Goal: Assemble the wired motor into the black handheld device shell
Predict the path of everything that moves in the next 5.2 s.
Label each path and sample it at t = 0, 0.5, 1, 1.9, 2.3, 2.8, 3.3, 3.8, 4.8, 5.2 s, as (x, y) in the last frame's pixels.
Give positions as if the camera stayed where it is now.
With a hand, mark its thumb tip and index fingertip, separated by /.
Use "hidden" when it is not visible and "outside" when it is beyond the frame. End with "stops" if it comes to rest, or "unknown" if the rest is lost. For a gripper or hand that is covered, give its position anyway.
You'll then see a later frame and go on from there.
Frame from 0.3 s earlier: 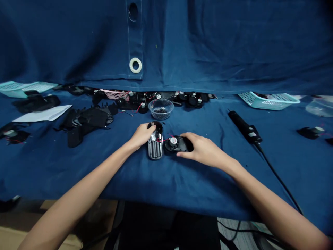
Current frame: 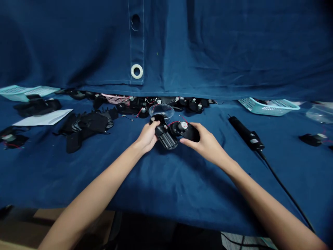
black device shell with ribbed battery compartment and curved hood: (164, 135) (167, 148) stops
black oval cover plate with wired motor: (185, 131) (193, 143) (194, 149) (189, 151) stops
left hand: (161, 122)/(163, 124) (165, 134)/(163, 129) (160, 133)/(169, 129) (166, 140)/(165, 140) (166, 142)/(167, 141) (167, 149)/(173, 146) (166, 145)/(172, 145) stops
right hand: (181, 139)/(187, 124) (191, 149)/(193, 135) (191, 154)/(192, 141) (173, 170)/(167, 163) (172, 172)/(166, 163) stops

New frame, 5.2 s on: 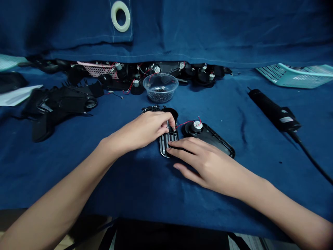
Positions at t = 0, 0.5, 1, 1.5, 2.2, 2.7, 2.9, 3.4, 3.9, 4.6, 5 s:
left hand: (166, 126)/(173, 129) (168, 126)/(176, 126) (168, 127)/(176, 132) (172, 128)/(176, 127) (166, 123)/(171, 122) (163, 120)/(171, 117) (163, 117)/(170, 113) (165, 119)/(170, 119) (172, 124)/(176, 127) stops
right hand: (177, 165)/(167, 152) (177, 165)/(168, 152) (177, 165)/(168, 151) (182, 156)/(173, 144) (183, 155)/(173, 145) (182, 155)/(173, 145) (181, 155)/(174, 147) (181, 155)/(173, 147) (179, 158)/(169, 148) (187, 145)/(178, 135) (174, 130)/(172, 122)

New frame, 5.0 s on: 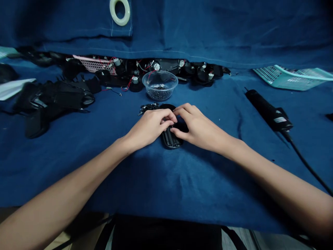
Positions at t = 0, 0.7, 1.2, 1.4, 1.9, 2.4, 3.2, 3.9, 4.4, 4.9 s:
right hand: (174, 129)/(171, 120) (177, 128)/(174, 124) (179, 128)/(175, 126) (178, 128)/(177, 127) (178, 126)/(178, 127) (179, 126)/(177, 127) (179, 127)/(177, 125) (181, 124)/(177, 125) (179, 127)/(177, 127) (178, 129)/(175, 129)

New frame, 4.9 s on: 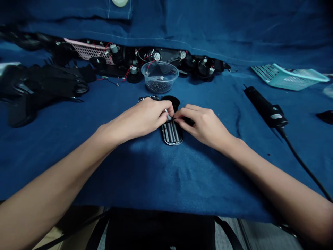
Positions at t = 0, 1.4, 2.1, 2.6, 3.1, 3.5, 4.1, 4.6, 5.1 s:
black device shell with ribbed battery compartment and curved hood: (171, 122) (172, 122) (172, 122) (173, 122) (174, 122) (175, 123) (174, 122) (175, 122) (179, 112)
left hand: (167, 115)/(172, 119) (169, 121)/(173, 124) (169, 120)/(165, 127) (171, 121)/(164, 129) (171, 131)/(171, 126) (171, 131)/(170, 127) (169, 130)/(174, 122) (169, 124)/(178, 124) (185, 118)/(181, 104)
right hand: (178, 121)/(175, 121) (179, 120)/(178, 122) (178, 121)/(177, 121) (181, 121)/(178, 124) (181, 120)/(180, 123) (180, 121)/(181, 124) (184, 115)/(181, 118) (184, 108)/(181, 99) (205, 95)/(194, 91)

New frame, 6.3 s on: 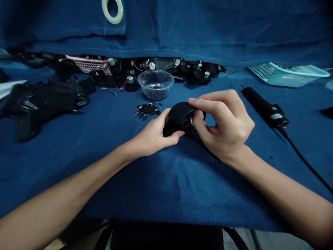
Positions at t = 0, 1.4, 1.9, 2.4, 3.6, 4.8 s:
black device shell with ribbed battery compartment and curved hood: (178, 120) (170, 115) stops
left hand: (183, 133)/(182, 115) (165, 106)/(175, 104) unknown
right hand: (200, 111)/(187, 106) (178, 118)/(177, 118) (178, 119)/(176, 120) (178, 120)/(175, 122) (177, 126)/(173, 124) (176, 123)/(174, 124)

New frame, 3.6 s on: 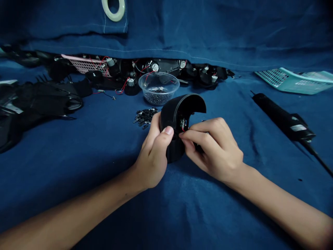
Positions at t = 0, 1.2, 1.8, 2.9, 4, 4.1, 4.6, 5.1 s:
left hand: (170, 125)/(180, 113) (170, 122)/(176, 118) (171, 121)/(177, 119) (180, 141)/(181, 121) (180, 138)/(180, 118) (177, 132)/(177, 116) (169, 123)/(176, 113) (177, 119)/(178, 103)
right hand: (185, 139)/(181, 138) (184, 136)/(181, 136) (184, 134)/(183, 132) (187, 140)/(189, 108) (187, 140)/(193, 106) (189, 139)/(198, 107) (182, 140)/(185, 134) (182, 132)/(183, 133)

